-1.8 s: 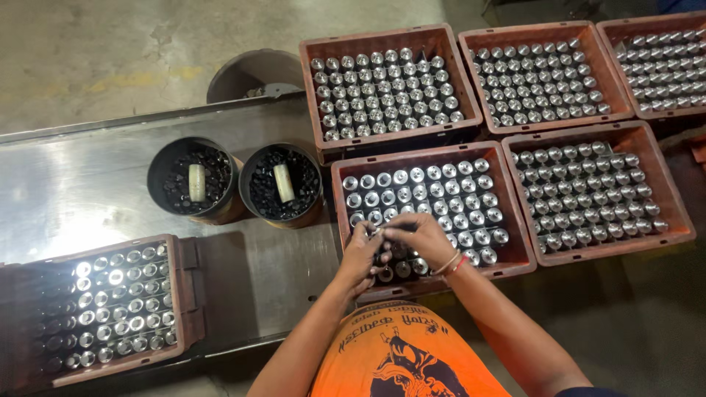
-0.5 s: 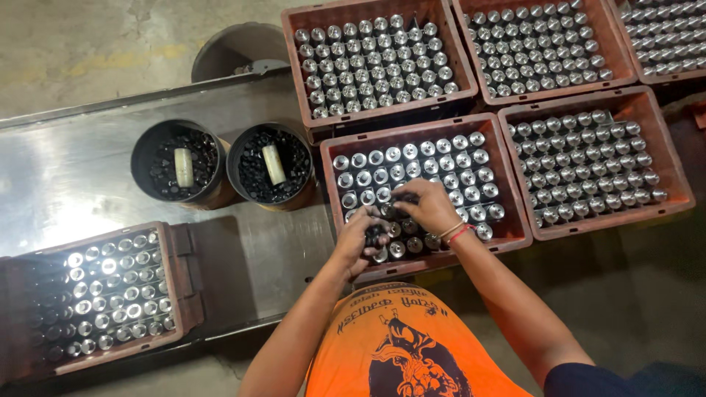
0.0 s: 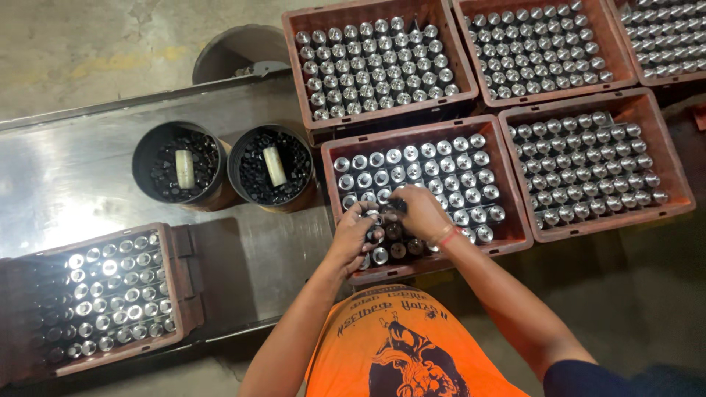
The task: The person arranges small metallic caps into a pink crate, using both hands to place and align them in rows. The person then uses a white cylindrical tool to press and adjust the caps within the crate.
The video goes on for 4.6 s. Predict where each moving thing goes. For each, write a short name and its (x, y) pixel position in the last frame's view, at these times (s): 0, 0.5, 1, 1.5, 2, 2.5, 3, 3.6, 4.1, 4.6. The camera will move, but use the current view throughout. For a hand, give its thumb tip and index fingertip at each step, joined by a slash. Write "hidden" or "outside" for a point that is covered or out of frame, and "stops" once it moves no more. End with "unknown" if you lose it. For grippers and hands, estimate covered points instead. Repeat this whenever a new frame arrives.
handful of small dark caps: (372, 232) (374, 240) (370, 238) (374, 245) (380, 254) (364, 238) (381, 252) (378, 243) (388, 249) (376, 247)
left hand: (375, 217)/(374, 209) (381, 216)/(384, 211) (369, 208)/(376, 219) (374, 211)/(377, 236) (390, 223)/(390, 249) (368, 220)/(374, 218) (403, 238)/(394, 229) (383, 224)/(385, 221) (398, 221)/(396, 212) (379, 226)/(384, 230)
right hand: (396, 202)/(392, 196) (386, 227)/(385, 215) (401, 228)/(403, 218) (394, 233)/(388, 227) (394, 236)/(388, 231) (402, 251)/(396, 250) (405, 251)/(399, 234) (421, 245)/(419, 246) (403, 235)/(402, 230) (417, 220)/(416, 217)

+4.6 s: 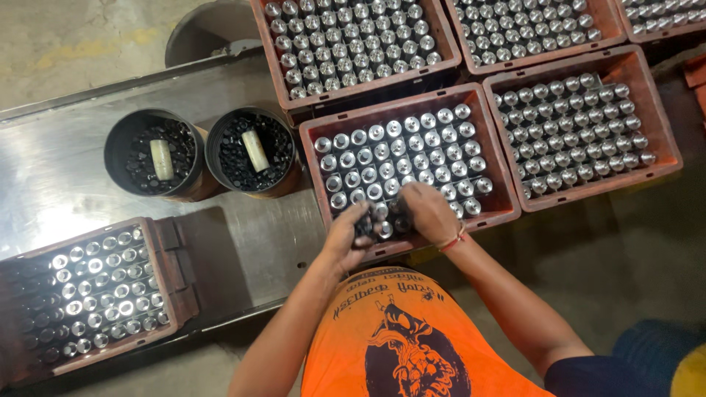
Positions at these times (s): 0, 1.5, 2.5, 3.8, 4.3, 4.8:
handful of small dark caps: (363, 226) hidden hidden (366, 201) (369, 202) (354, 189)
left hand: (365, 205)/(371, 208) (382, 213)/(375, 210) (358, 190)/(364, 209) (369, 185)/(379, 190) (385, 199)/(379, 194) (372, 183)/(367, 186)
right hand: (403, 196)/(402, 193) (389, 208)/(390, 205) (401, 193)/(400, 193) (380, 165)/(386, 158) (379, 180)/(381, 174) (374, 153)/(380, 144)

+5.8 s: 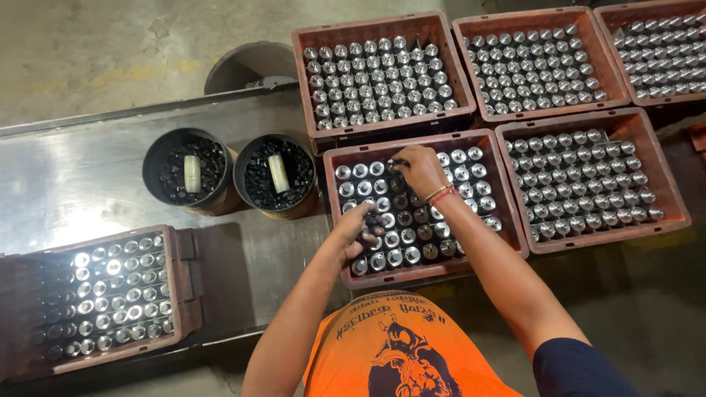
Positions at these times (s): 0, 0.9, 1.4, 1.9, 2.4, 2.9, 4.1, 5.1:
handful of small dark caps: (371, 225) (379, 239) (384, 247) (386, 239) (383, 238) (381, 237) (380, 236) hidden
left hand: (373, 205)/(375, 212) (391, 230)/(388, 227) (387, 236)/(393, 230) (386, 214)/(390, 222) (394, 225)/(385, 209) (382, 223)/(388, 222) (379, 233)/(385, 218) (393, 213)/(400, 201)
right hand: (389, 161)/(389, 154) (386, 222)/(389, 217) (408, 165)/(414, 151) (400, 160)/(404, 156) (395, 241)/(386, 211) (410, 181)/(414, 177) (414, 203)/(418, 197) (429, 206)/(425, 196)

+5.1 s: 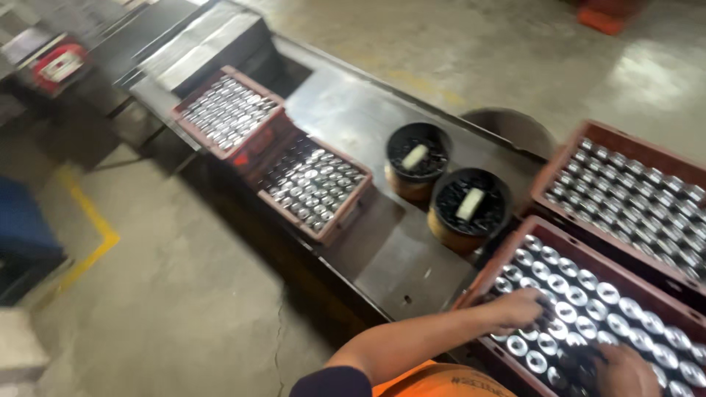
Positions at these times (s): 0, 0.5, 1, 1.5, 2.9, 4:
left hand: (549, 313)/(566, 312) (591, 328)/(575, 332) (571, 352)/(578, 332) (567, 345)/(574, 336) (562, 335)/(565, 315) (559, 324)/(572, 307)
right hand: (588, 350)/(590, 339) (595, 333)/(609, 333) (591, 362)/(605, 339) (595, 377)/(603, 368) (585, 349)/(593, 331) (561, 344)/(576, 326)

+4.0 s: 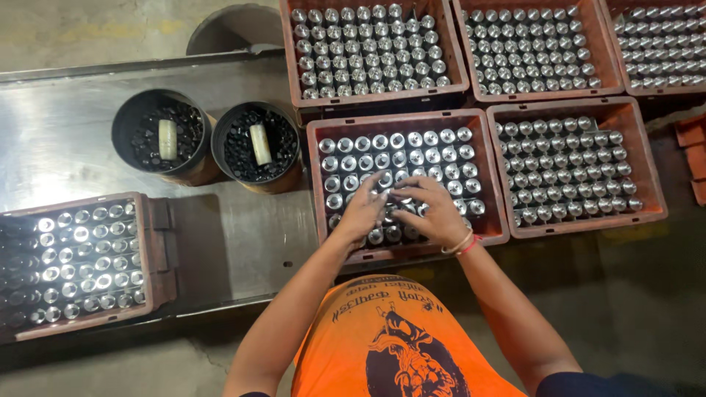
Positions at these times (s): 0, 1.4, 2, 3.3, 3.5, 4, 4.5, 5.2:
handful of small dark caps: hidden hidden hidden (257, 147) (265, 143) (386, 213) (373, 191) (383, 196)
left hand: (387, 194)/(385, 172) (410, 217)/(403, 178) (290, 147)/(286, 132) (244, 129)/(253, 126) (252, 113)/(263, 117) (391, 185)/(397, 191) (372, 175)/(383, 165) (389, 183)/(382, 172)
right hand: (395, 216)/(394, 195) (421, 234)/(417, 222) (406, 232)/(412, 231) (455, 204)/(459, 198) (451, 200)/(452, 191) (398, 195)/(392, 184) (417, 136)/(419, 128) (399, 188)/(387, 172)

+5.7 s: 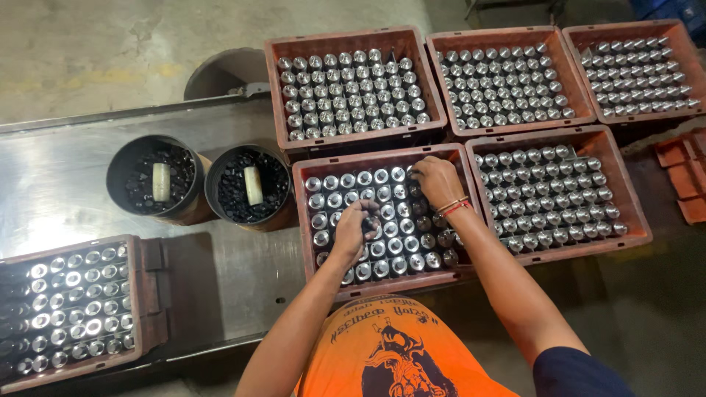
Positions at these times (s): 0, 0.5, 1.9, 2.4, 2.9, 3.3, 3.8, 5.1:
handful of small dark caps: (368, 224) (373, 227) (374, 235) (370, 239) (375, 241) (369, 229) (373, 232) (376, 238)
left hand: (365, 212)/(375, 207) (374, 212)/(383, 210) (376, 222)/(381, 220) (370, 208)/(377, 217) (369, 207)/(375, 219) (363, 211)/(370, 216) (372, 214)/(377, 214) (379, 212)/(378, 217)
right hand: (411, 171)/(412, 168) (407, 164)/(412, 168) (398, 194)/(399, 184) (376, 230)/(380, 212) (381, 234)/(382, 224) (420, 185)/(425, 175) (414, 188)/(413, 183) (383, 232)/(386, 224)

